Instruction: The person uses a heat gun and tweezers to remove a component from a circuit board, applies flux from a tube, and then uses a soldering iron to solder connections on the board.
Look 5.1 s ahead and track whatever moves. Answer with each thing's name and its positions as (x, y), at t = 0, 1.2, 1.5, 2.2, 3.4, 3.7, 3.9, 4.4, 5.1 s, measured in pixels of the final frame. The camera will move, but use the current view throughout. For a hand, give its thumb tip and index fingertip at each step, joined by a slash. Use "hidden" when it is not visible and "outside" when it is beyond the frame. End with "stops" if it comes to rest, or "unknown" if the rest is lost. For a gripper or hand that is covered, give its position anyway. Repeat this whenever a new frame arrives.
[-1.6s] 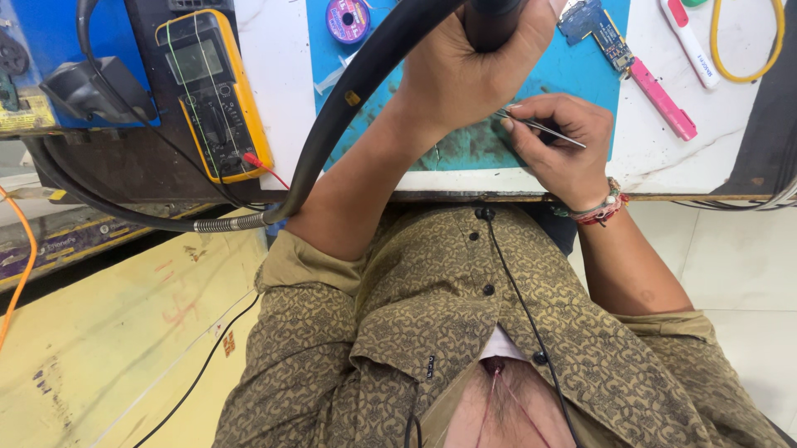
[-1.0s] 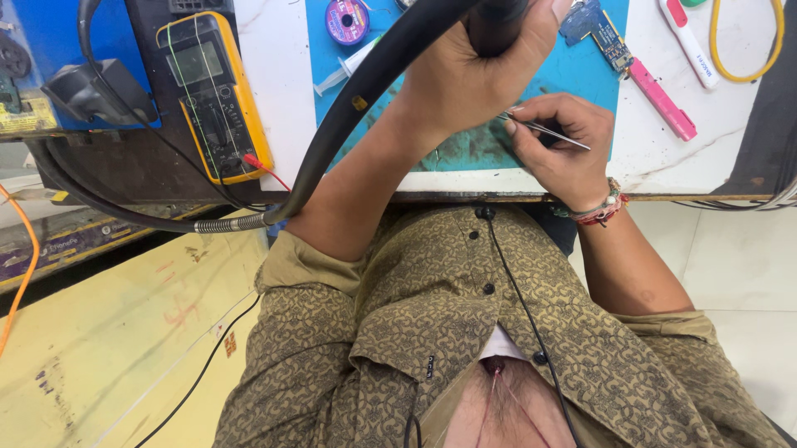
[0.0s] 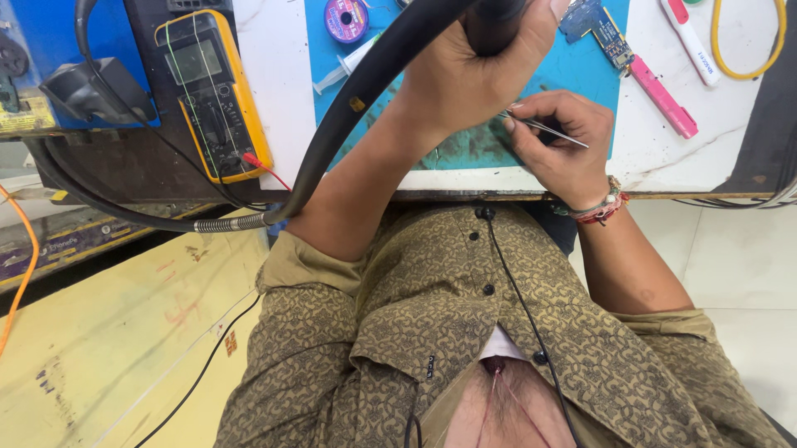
black and yellow heat gun: (493, 25) (489, 24) (488, 24) (488, 26) (489, 27) (485, 27) (463, 26) (320, 138) (72, 131)
metal tweezers: (545, 128) (542, 129) (542, 129) (541, 128) (542, 127) (543, 128) (544, 126) (554, 107) (552, 103)
left hand: (551, 8)/(541, 19) (545, 10)/(544, 14) (544, 10)/(542, 20) (544, 11)/(543, 15) (543, 13)/(537, 26) (541, 12)/(539, 21) (524, 11)/(525, 20) (216, 163)/(236, 160) (48, 250)/(68, 163)
right hand: (512, 119)/(520, 112) (510, 121)/(515, 110) (509, 122)/(515, 111) (509, 121)/(515, 112) (511, 121)/(517, 112) (511, 122)/(517, 111) (515, 122)/(519, 111) (533, 102)/(543, 93) (531, 98)/(540, 89)

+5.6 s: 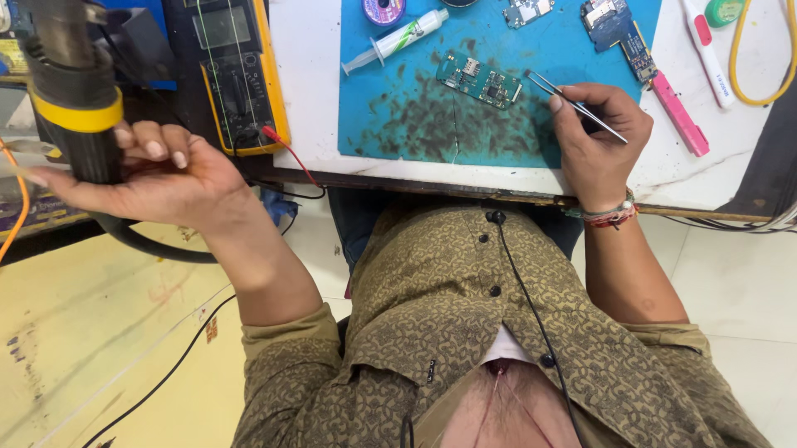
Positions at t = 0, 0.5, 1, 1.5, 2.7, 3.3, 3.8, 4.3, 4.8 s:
black and yellow heat gun: (78, 115) (94, 19) (99, 24) stops
metal tweezers: (578, 107) (574, 105) (584, 98) (587, 100) (579, 104) (561, 127) (547, 127) stops
white and green flux syringe: (397, 40) (397, 40) (397, 40) (400, 35) (449, 113) stops
left hand: (44, 186)/(102, 131) (93, 99)/(154, 90) (283, 104)/(290, 108) (407, 53)/(388, 16) (458, 116)/(453, 94) stops
right hand: (558, 100)/(567, 94) (556, 101)/(563, 95) (562, 93)/(571, 85) (564, 97)/(575, 88) (557, 98)/(569, 91) (539, 120)/(548, 113) (531, 121)/(538, 115) stops

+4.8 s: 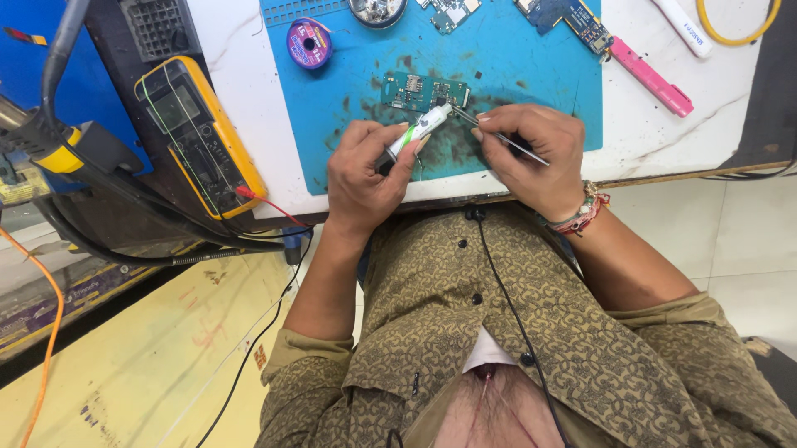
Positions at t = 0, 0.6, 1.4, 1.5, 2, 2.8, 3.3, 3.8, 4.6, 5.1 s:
metal tweezers: (499, 134) (500, 135) (499, 135) (503, 135) (518, 133) outside stops
white and green flux syringe: (411, 137) (411, 140) (314, 113) (314, 116) (347, 103) stops
grey soldering iron: hidden hidden hidden hidden hidden hidden hidden (370, 139) (632, 129) (603, 105)
long green circuit board: (425, 93) (425, 93) (425, 93) (425, 93) (430, 96) (417, 87) hidden hidden (457, 72) (461, 61)
left hand: (415, 144)/(404, 126) (415, 147)/(404, 127) (326, 114)/(297, 100) (338, 118)/(308, 99) (434, 130)/(422, 103) (429, 130)/(418, 108) (449, 175)/(432, 130) (448, 172)/(427, 138) (464, 122)/(455, 99) (468, 112)/(459, 88)
right hand: (483, 131)/(488, 124) (485, 132)/(489, 125) (484, 132)/(489, 126) (484, 131)/(489, 124) (483, 128)/(488, 121) (412, 144)/(408, 116) unknown

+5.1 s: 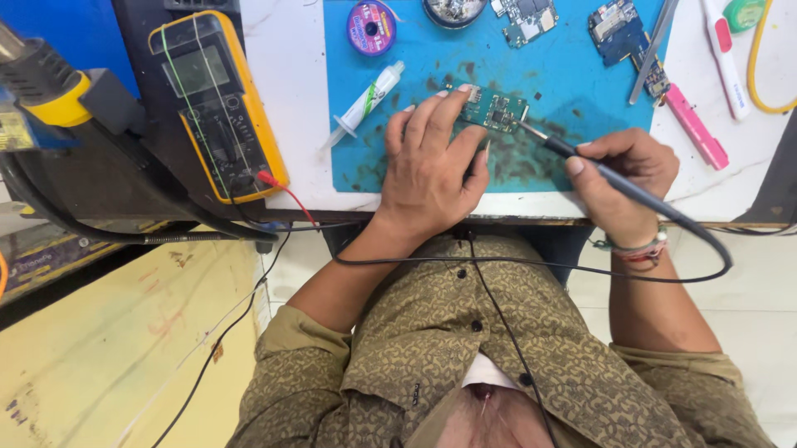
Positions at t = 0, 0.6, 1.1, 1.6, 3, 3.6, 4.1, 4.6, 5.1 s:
grey soldering iron: (598, 169) (588, 183) stops
right hand: (577, 157)/(590, 158) (559, 171)/(572, 165) (559, 171)/(571, 165) (558, 171)/(569, 163) (559, 169)/(571, 164) stops

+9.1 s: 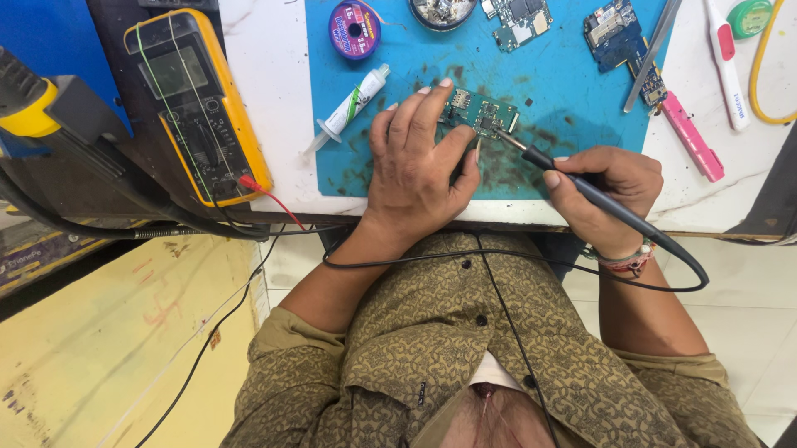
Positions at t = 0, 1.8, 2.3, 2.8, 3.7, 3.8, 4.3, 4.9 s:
grey soldering iron: (578, 185) (579, 183) (579, 183) (579, 185) (581, 185) (581, 185) (590, 172) (600, 165)
left hand: (473, 156)/(466, 133) (472, 156)/(466, 135) (472, 156)/(466, 135) (474, 155)/(467, 134) (474, 156)/(467, 135) (474, 156)/(467, 135) (474, 156)/(466, 133) (503, 149)/(459, 77)
right hand: (553, 170)/(563, 163) (551, 170)/(563, 163) (551, 171)/(562, 164) (552, 172)/(563, 165) (556, 170)/(566, 165) (556, 170)/(566, 163) (570, 162)/(581, 154) (581, 150)/(591, 141)

